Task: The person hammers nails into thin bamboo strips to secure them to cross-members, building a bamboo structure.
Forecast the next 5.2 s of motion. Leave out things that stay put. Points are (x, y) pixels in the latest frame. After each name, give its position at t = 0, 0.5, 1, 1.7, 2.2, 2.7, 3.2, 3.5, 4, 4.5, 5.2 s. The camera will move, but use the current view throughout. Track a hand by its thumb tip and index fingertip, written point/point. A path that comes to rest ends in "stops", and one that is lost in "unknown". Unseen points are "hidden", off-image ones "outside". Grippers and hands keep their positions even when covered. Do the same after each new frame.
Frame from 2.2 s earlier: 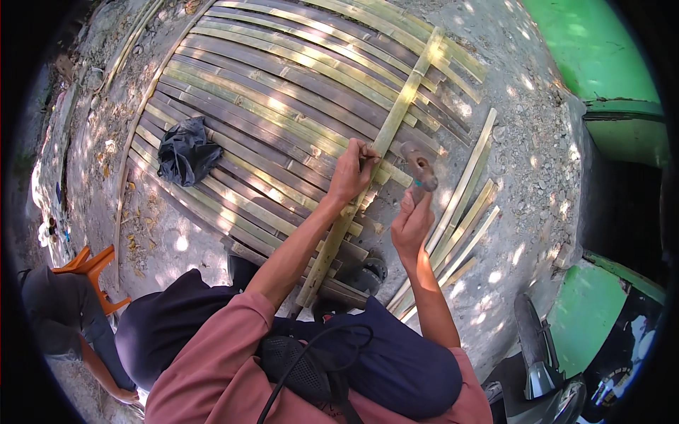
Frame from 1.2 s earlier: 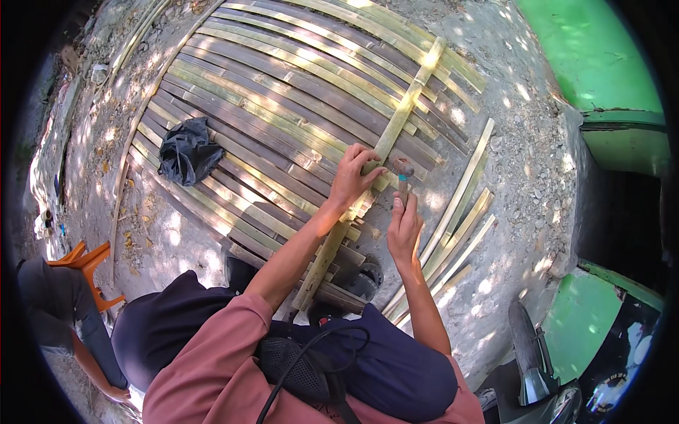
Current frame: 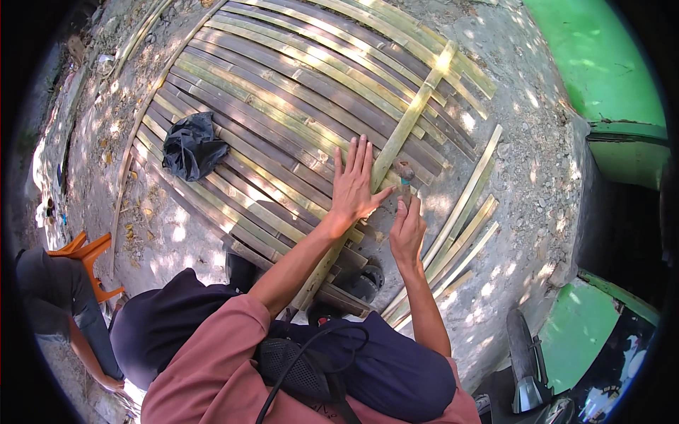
hammer with teal handle: (405, 183) (433, 189) (404, 189) (428, 184) (416, 173) (406, 170) (411, 163) (417, 158) (407, 184) (401, 183) (401, 183)
left hand: (394, 190)/(369, 143) (393, 195)/(367, 142) (393, 196)/(369, 142) (394, 195)/(368, 143) (389, 174)/(385, 165) (391, 173)/(381, 166) (392, 175)/(381, 168) (389, 172)/(381, 168) (388, 171)/(382, 167) (388, 172)/(382, 168) (390, 175)/(381, 155)
right hand: (404, 202)/(405, 198) (417, 203)/(416, 197) (400, 205)/(402, 198) (420, 201)/(418, 199) (415, 191)/(412, 193) (413, 183)/(407, 188) (421, 170)/(417, 184) (425, 174)/(422, 180) (403, 200)/(405, 194) stops

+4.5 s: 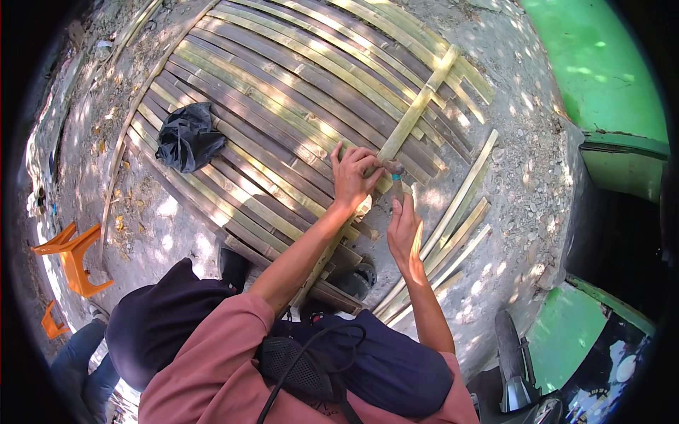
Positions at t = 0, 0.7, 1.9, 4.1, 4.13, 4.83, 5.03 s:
hammer with teal handle: (397, 182) (397, 182) (407, 176) (401, 189) (404, 188) (437, 190) (404, 187)
left hand: (384, 171)/(378, 167) (386, 174)/(377, 154) (386, 192)/(373, 150) (393, 194)/(365, 141) stops
right hand: (398, 201)/(400, 198) (400, 200)/(401, 196) (404, 197)/(405, 197) (402, 206)/(407, 203) (402, 205)/(407, 204) (414, 196)/(416, 193) (403, 200)/(404, 202)

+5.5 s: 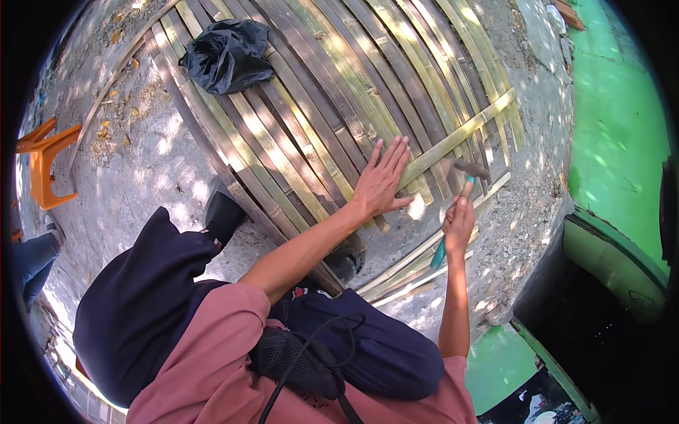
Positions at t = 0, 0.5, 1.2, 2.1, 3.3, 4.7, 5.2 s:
hammer with teal handle: (467, 188) (451, 180) (421, 186) (447, 186) (441, 184) (416, 211) (396, 243)
left hand: (412, 200)/(408, 147) (409, 199)/(407, 145) (410, 202)/(407, 144) (405, 199)/(399, 140) (406, 197)/(401, 139) (403, 198)/(400, 142) (403, 196)/(410, 169)
right hand: (462, 198)/(451, 202) (454, 191)/(446, 198) (425, 198)/(422, 201) (442, 200)/(438, 202) (434, 197)/(434, 200) (406, 218)/(406, 219) (388, 248)/(382, 249)

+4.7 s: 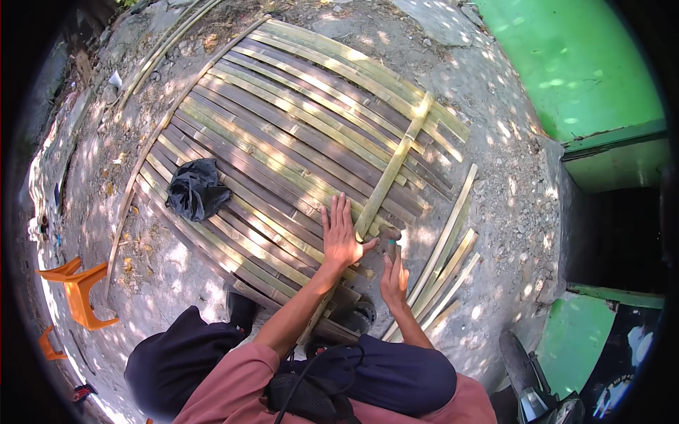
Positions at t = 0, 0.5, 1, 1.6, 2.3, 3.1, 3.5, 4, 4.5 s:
hammer with teal handle: (393, 247) (396, 281) (386, 228) (371, 233) (366, 243) (372, 249) (402, 240) (387, 225) (387, 230)
left hand: (375, 242)/(346, 200) (373, 241)/(366, 216) (347, 241)/(338, 217) (338, 241)/(336, 219) unknown
right hand: (385, 257)/(388, 258) (389, 289)/(387, 293) (384, 242)/(387, 242) (369, 251)/(375, 250) (368, 251)/(374, 251) (369, 262)/(375, 264) (386, 246)/(390, 242) (382, 241)/(386, 239) (383, 239)/(387, 239)

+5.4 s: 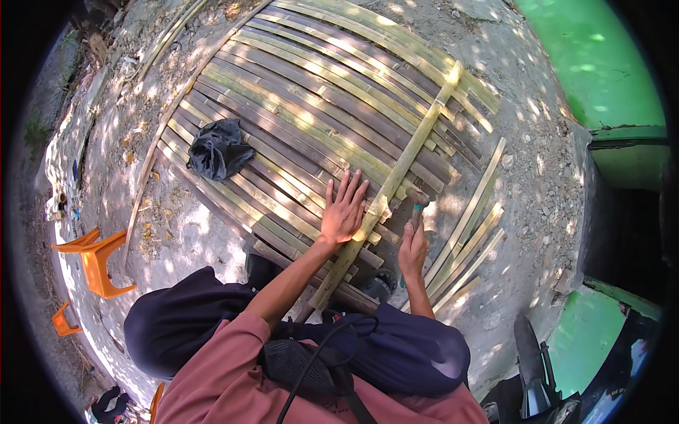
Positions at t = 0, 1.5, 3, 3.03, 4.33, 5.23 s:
hammer with teal handle: (417, 211) (422, 257) (458, 239) (457, 245) (423, 268) (450, 230)
left hand: (364, 203)/(366, 179) (391, 219)/(388, 186) (395, 210)/(396, 176) (393, 213)/(392, 178) (400, 202)/(401, 165) (410, 169)/(412, 143)
right hand: (409, 224)/(409, 225) (414, 266)/(413, 269) (451, 246)/(445, 251) (449, 251)/(442, 255) (414, 277)/(408, 277) (440, 240)/(434, 235)

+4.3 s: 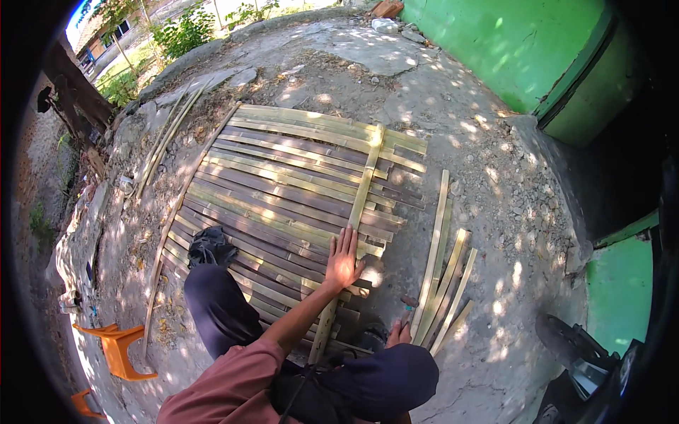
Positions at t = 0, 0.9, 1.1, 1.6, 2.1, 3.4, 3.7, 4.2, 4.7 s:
hammer with teal handle: (407, 312) (416, 269) (393, 212) (381, 186) (381, 197) (399, 169) (390, 174) (379, 209) (426, 242)
left hand: (365, 262)/(354, 231) (362, 232)/(356, 210) (360, 245)/(354, 220) (361, 245)/(353, 221) (371, 223)/(347, 192) (373, 223)/(350, 192) (371, 224)/(348, 193) (374, 225)/(350, 193) (371, 224)/(367, 201)
right hand: (400, 321)/(398, 324) (408, 281)/(404, 279) (395, 221)/(392, 220) (384, 197)/(386, 196) (387, 201)/(386, 207) (395, 179)/(399, 184) (387, 189)/(393, 192) (384, 216)/(391, 216) (425, 251)/(427, 256)

